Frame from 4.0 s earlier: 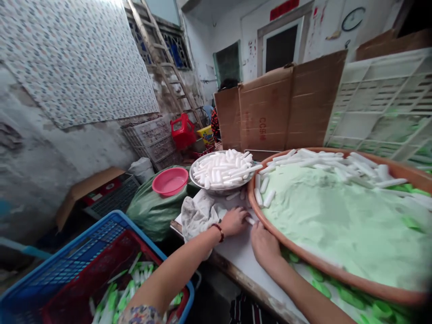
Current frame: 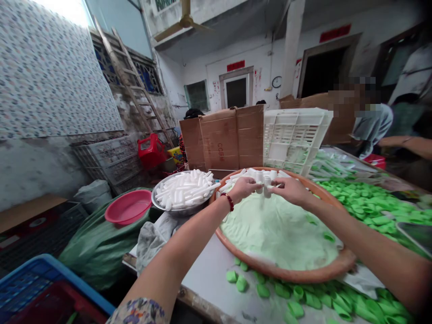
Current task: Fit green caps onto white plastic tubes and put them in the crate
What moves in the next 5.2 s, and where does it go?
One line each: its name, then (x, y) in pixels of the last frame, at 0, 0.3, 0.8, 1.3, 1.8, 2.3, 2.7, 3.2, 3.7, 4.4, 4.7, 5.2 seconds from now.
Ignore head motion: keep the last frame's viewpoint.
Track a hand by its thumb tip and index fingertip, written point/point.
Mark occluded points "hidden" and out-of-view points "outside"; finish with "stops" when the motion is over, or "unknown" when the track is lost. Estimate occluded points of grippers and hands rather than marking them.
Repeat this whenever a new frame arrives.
bunch of white plastic tubes: (259, 187) (258, 191) (259, 194) (260, 197) (258, 213) (220, 213) (258, 293) (259, 295) (259, 299) (258, 295) (265, 308) (269, 310)
small bunch of white plastic tubes: (268, 187) (267, 192) (267, 194) (266, 196) hidden hidden hidden hidden hidden hidden hidden hidden
green cap: hidden hidden hidden hidden hidden hidden hidden outside outside outside (306, 317) (280, 307)
left hand: (265, 185)/(259, 190) (260, 195)/(256, 199) (256, 216)/(256, 218) (263, 190)/(263, 192) (262, 206)/(256, 206) (235, 223)/(229, 217) (275, 309)/(263, 302) (279, 316)/(266, 310) (277, 316)/(265, 315) (276, 316)/(261, 312) (276, 322)/(268, 320) outside/(272, 323)
right hand: (268, 189)/(269, 190) (268, 195)/(269, 197) (267, 214)/(269, 216) (264, 194)/(264, 196) (264, 215)/(258, 208) (305, 272)/(305, 282) (291, 302)/(299, 316) (282, 291)/(283, 297) (274, 293)/(284, 309) (307, 318)/(311, 322) (303, 323)/(300, 314) (285, 310)/(280, 313)

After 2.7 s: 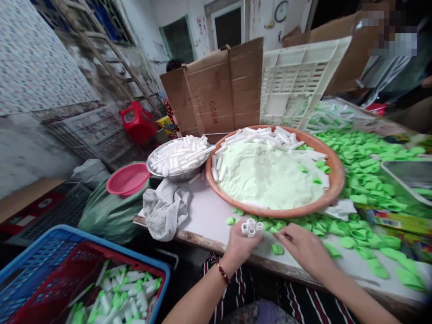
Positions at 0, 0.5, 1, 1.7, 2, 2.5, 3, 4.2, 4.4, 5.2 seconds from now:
bunch of white plastic tubes: (251, 228) (252, 229) (252, 232) (251, 229) (256, 237) (260, 238) (251, 235) (252, 237) (258, 245) (255, 242)
green cap: hidden (289, 246) (289, 246) (294, 248) (289, 238) (269, 234) hidden hidden hidden hidden
left hand: (265, 236)/(255, 233) (267, 240)/(257, 238) (266, 241)/(257, 241) (265, 240)/(254, 240) (265, 244)/(259, 244) (268, 246)/(262, 246) (256, 240)/(258, 236) (255, 240)/(256, 245) (259, 243)/(260, 245) (258, 246)/(258, 246)
right hand: (278, 231)/(283, 238) (271, 224)/(272, 227) (264, 226)/(272, 235) (290, 238)/(293, 241) (286, 242)/(284, 237) (273, 236)/(269, 238) (269, 221)/(272, 230) (265, 232)/(264, 233) (266, 235)/(264, 237) (265, 238)/(266, 244)

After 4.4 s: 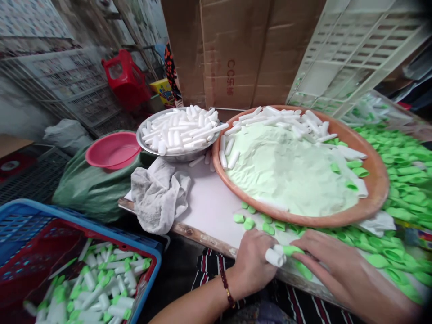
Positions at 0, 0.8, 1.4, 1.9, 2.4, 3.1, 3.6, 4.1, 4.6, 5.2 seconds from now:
bunch of white plastic tubes: (275, 257) (270, 252) (281, 265) (242, 248) (277, 253) (206, 225) (255, 238) (269, 250) (271, 248) (245, 237)
green cap: (292, 250) (290, 254) (283, 251) hidden hidden hidden hidden hidden hidden hidden
green cap: hidden hidden hidden (277, 235) (251, 229) (216, 220) (267, 237) hidden hidden hidden
green cap: hidden hidden hidden (250, 226) (250, 226) (247, 225) (286, 236) (290, 251) hidden hidden
left hand: (276, 253)/(278, 257) (274, 257)/(274, 257) (273, 259)/(274, 253) (261, 244)/(255, 240) (300, 277)/(277, 268) (224, 229)/(213, 233) (271, 251)/(260, 248) (295, 277)/(273, 265) (289, 267)/(270, 260) (261, 239)/(249, 251)
right hand: (297, 254)/(290, 252) (292, 255)/(289, 259) (288, 248)/(291, 264) (277, 238)/(277, 239) unknown

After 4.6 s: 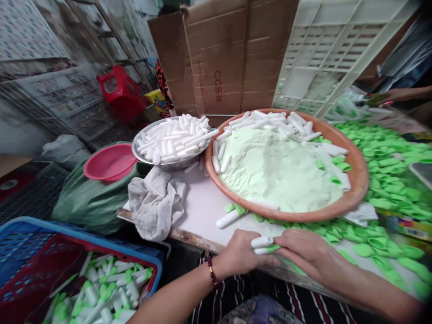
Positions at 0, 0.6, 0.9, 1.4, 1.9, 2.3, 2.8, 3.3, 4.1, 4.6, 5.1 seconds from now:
bunch of white plastic tubes: (263, 245) (237, 236) (260, 244) (268, 258) (224, 201) (225, 210) (251, 239) (258, 251) (230, 232) hidden hidden
green cap: hidden (296, 263) (292, 256) (275, 259) (228, 198) (226, 203) hidden hidden hidden hidden hidden
left hand: (279, 262)/(262, 257) (251, 237)/(241, 249) (274, 250)/(267, 254) (267, 260)/(264, 262) (233, 210)/(231, 206) (239, 217)/(239, 212) (258, 253)/(255, 248) (266, 260)/(257, 259) (241, 245)/(239, 239) unknown
right hand: (279, 251)/(271, 249) (305, 261)/(301, 258) (290, 258)/(285, 250) (290, 265)/(270, 252) (278, 244)/(271, 225) (247, 231)/(243, 217) (271, 247)/(263, 239) (274, 263)/(260, 252) (273, 231)/(264, 228) (122, 314)/(123, 285) (238, 242)/(230, 230)

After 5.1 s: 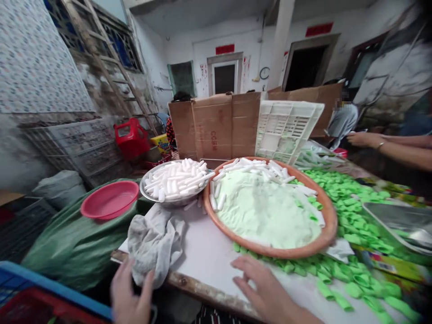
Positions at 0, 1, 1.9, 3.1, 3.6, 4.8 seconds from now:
bunch of white plastic tubes: hidden (246, 217) (243, 217) (242, 206) hidden (254, 165)
small bunch of white plastic tubes: hidden (273, 183) (271, 204) (267, 206) (257, 201) (262, 166)
left hand: (162, 257)/(160, 243) (244, 216)/(244, 219) (245, 219)/(240, 222) (241, 208)/(236, 209) (245, 204)/(243, 206) (261, 164)/(257, 170)
right hand: (237, 278)/(229, 266) (273, 186)/(270, 185) (268, 201)/(274, 207) (267, 206)/(269, 208) (261, 204)/(263, 207) (260, 167)/(259, 169)

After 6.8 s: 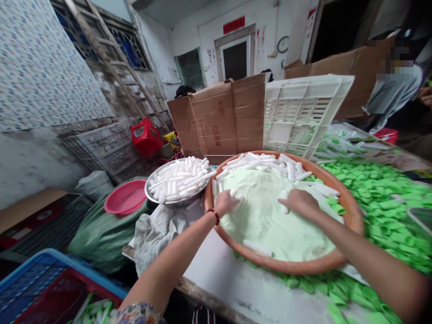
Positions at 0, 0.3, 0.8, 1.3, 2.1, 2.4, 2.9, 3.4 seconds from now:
bunch of white plastic tubes: (234, 194) (240, 189) (250, 173) (251, 168) (252, 160) (254, 183) (256, 203) (250, 205)
small bunch of white plastic tubes: (284, 202) (271, 191) (266, 176) (273, 209) (264, 163) hidden hidden hidden
left hand: (240, 202)/(234, 199) (247, 197)/(242, 195) (262, 176)/(255, 177) (248, 205)/(245, 205) (260, 166)/(258, 160) (271, 190)/(268, 182) (262, 195)/(268, 194) (270, 216)/(268, 209)
right hand: (281, 198)/(289, 201) (268, 186)/(272, 193) (263, 176)/(267, 182) (268, 208)/(277, 212) (261, 164)/(261, 165) (265, 186)/(266, 188) (256, 190)/(263, 201) (256, 195)/(259, 197)

